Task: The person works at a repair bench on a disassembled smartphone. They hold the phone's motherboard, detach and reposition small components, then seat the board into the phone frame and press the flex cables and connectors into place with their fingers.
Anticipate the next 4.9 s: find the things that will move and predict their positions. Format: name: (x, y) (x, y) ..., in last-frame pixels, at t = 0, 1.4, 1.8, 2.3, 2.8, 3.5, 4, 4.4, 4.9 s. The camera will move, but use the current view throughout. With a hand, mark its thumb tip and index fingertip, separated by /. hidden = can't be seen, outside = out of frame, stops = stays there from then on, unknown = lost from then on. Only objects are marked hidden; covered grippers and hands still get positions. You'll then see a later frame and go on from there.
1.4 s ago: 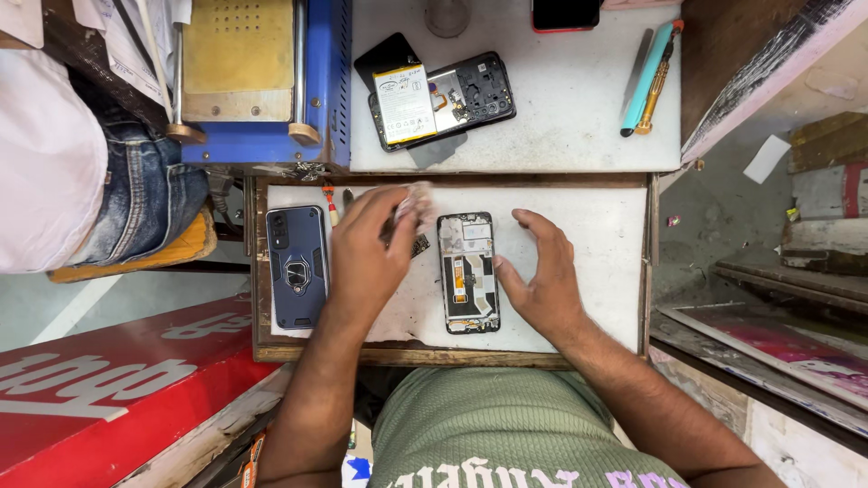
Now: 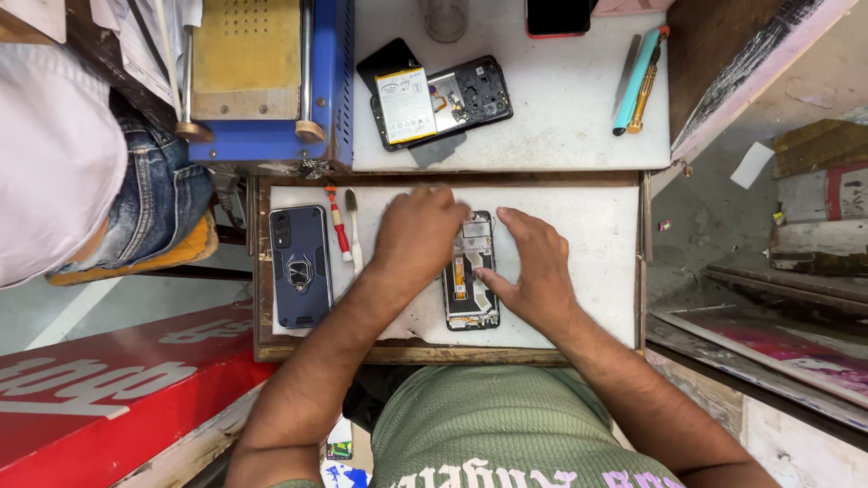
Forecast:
phone motherboard: (415, 239) (415, 239) (414, 235) (477, 233) (482, 238) (487, 248) (515, 231) (522, 228) (500, 235)
left hand: (458, 227)/(469, 213) (403, 263)/(403, 206) (405, 259)/(403, 202) (464, 261)/(461, 213) (465, 257)/(467, 242) (460, 254)/(468, 250) (416, 244)/(413, 233) (332, 216)/(320, 205) (304, 191)/(294, 189)
right hand: (483, 277)/(502, 214) (512, 245)/(505, 230) (499, 251)/(492, 218) (503, 249)/(504, 228) (518, 261)/(519, 251) (516, 254)/(519, 216) (528, 241)/(523, 209) (535, 234)/(526, 214) (514, 242)/(507, 216)

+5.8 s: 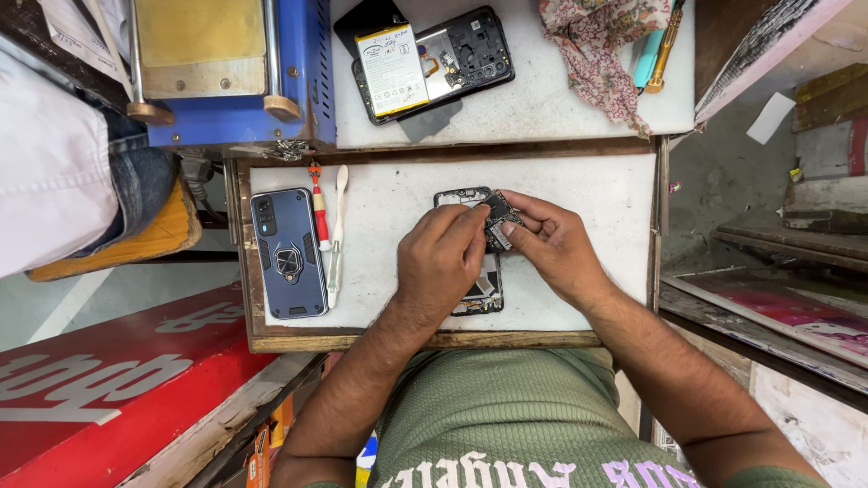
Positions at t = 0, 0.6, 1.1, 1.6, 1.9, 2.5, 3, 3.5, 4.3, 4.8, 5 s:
phone motherboard: (499, 220) (500, 218) (500, 215) (500, 214) (500, 214) (502, 216) (501, 215) (498, 216) (508, 209) (524, 206) (522, 208)
left hand: (478, 225)/(481, 206) (483, 218)/(485, 205) (484, 219)/(484, 206) (485, 217)/(483, 206) (483, 218)/(483, 207) (485, 219)/(485, 208) (486, 218)/(487, 207) (486, 219)/(486, 210) (450, 219)/(447, 210) (445, 220)/(448, 195) (450, 217)/(450, 200)
right hand: (507, 228)/(500, 195) (508, 226)/(501, 193) (506, 226)/(500, 193) (505, 227)/(498, 194) (506, 227)/(499, 194) (507, 228)/(499, 196) (508, 228)/(500, 196) (509, 227)/(501, 195) (514, 223)/(519, 167) (522, 218)/(528, 180) (524, 214)/(526, 179)

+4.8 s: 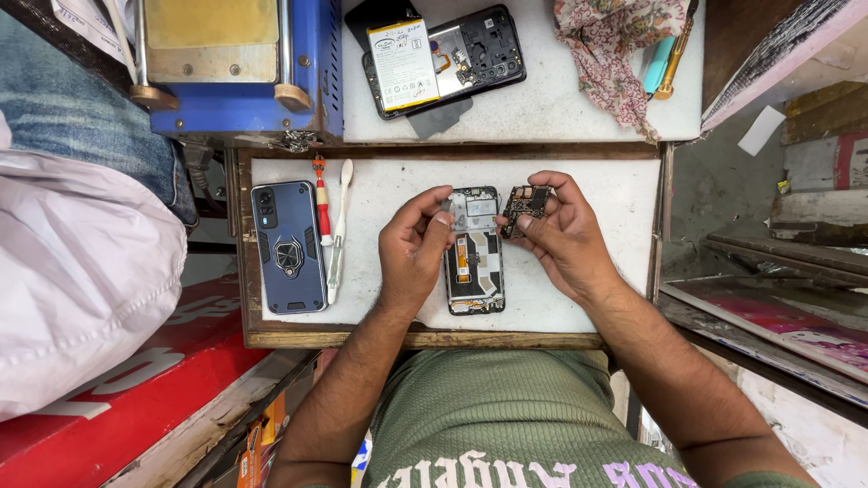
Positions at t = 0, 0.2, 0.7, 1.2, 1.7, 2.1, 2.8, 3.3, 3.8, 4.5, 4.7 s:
tiny black phone component: (446, 205) (450, 209) (453, 215) (456, 213) (454, 210) (483, 235) (484, 227) (483, 227) hidden hidden hidden
left hand: (445, 218)/(449, 193) (451, 216)/(451, 199) (448, 216)/(451, 214) (454, 220)/(453, 208) (454, 220)/(453, 204) (477, 236)/(477, 228) (475, 233)/(475, 224) (477, 234)/(474, 224) (479, 233)/(480, 223) (487, 233)/(490, 224) (480, 230)/(483, 220)
right hand: (523, 219)/(529, 181) (524, 215)/(528, 180) (530, 211)/(527, 166) (532, 212)/(529, 165) (545, 211)/(524, 166) (535, 204)/(529, 162) (524, 223)/(526, 173) (525, 223)/(527, 173) (522, 224)/(522, 176) (520, 229)/(520, 194) (516, 232)/(513, 212)

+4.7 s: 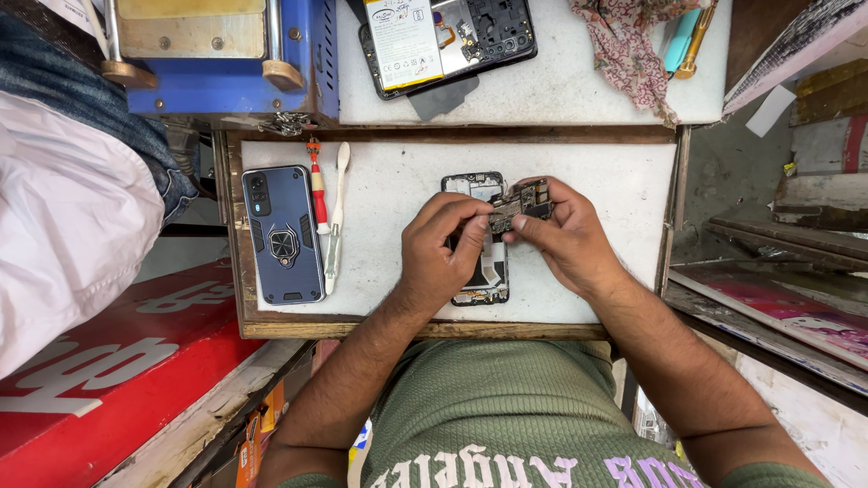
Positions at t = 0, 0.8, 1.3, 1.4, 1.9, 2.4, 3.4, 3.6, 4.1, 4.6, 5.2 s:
phone motherboard: (521, 205) (536, 197) (525, 196) (523, 197) (521, 205) stops
right hand: (520, 219)/(517, 197) (534, 201)/(528, 187) (530, 198)/(521, 187) (527, 203)/(520, 191) (526, 208)/(527, 200) (521, 216)/(526, 212) (518, 220)/(525, 214) (519, 221)/(528, 215) (521, 223)/(533, 217) (529, 215)/(531, 202) (521, 217)/(520, 199)

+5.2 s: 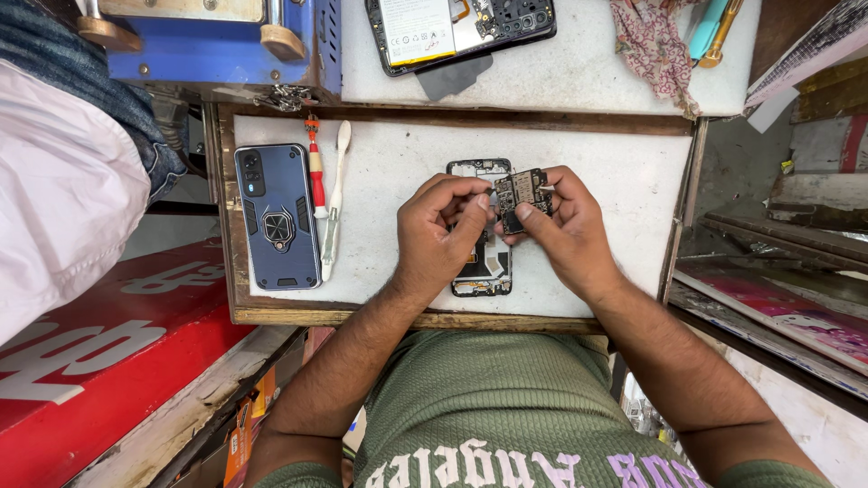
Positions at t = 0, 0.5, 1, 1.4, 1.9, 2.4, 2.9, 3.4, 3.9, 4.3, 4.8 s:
phone motherboard: (521, 198) (519, 202) (521, 200) (528, 197) (526, 201) (527, 198) (530, 194) (514, 188) (479, 209) (403, 180) (418, 173)
left hand: (483, 200)/(488, 188) (482, 200)/(483, 186) (482, 199)/(485, 187) (479, 200)/(483, 191) (487, 200)/(490, 189) (489, 203)/(492, 190) (468, 187)/(465, 181) (337, 141)/(316, 115) (492, 243)/(479, 171) (414, 211)/(401, 149) (412, 209)/(395, 133)
right hand: (524, 206)/(524, 188) (521, 211)/(520, 189) (523, 210)/(523, 188) (527, 211)/(531, 192) (523, 214)/(523, 195) (529, 209)/(530, 179) (529, 207)/(534, 179) (527, 197)/(516, 168) (525, 211)/(508, 157) (553, 177)/(551, 155) (515, 203)/(508, 173)

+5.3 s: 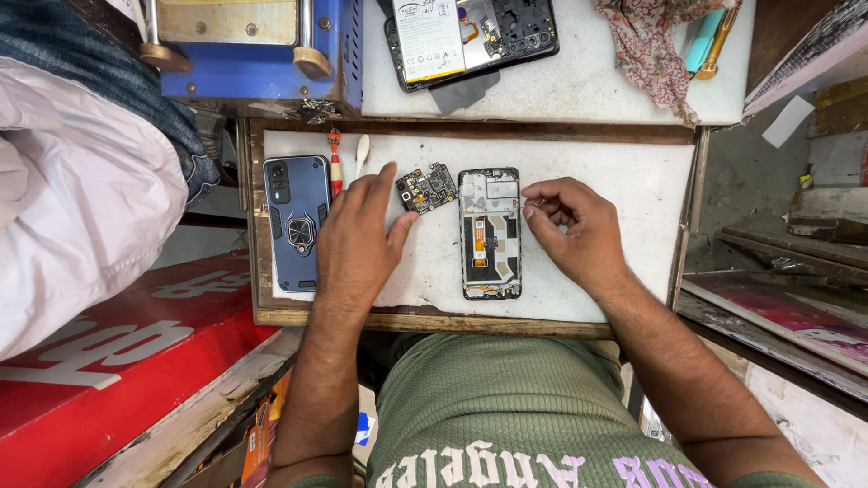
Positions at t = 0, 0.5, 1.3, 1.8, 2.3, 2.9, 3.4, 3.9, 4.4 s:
phone motherboard: (426, 188) (427, 191) (425, 188) (428, 189) (490, 183) (493, 192) stops
left hand: (417, 221)/(390, 162) (413, 208)/(398, 181) (398, 188)/(400, 168) (411, 193)/(407, 169) (467, 178)/(469, 163) (468, 186)/(471, 175) (467, 181)/(472, 163) (470, 212)/(465, 172) (469, 216)/(465, 172)
right hand: (527, 212)/(526, 196) (528, 211)/(526, 197) (526, 210)/(525, 195) (533, 205)/(531, 186) (542, 198)/(534, 180) (533, 207)/(530, 189) (525, 214)/(524, 195) (533, 211)/(521, 192) (528, 215)/(520, 185)

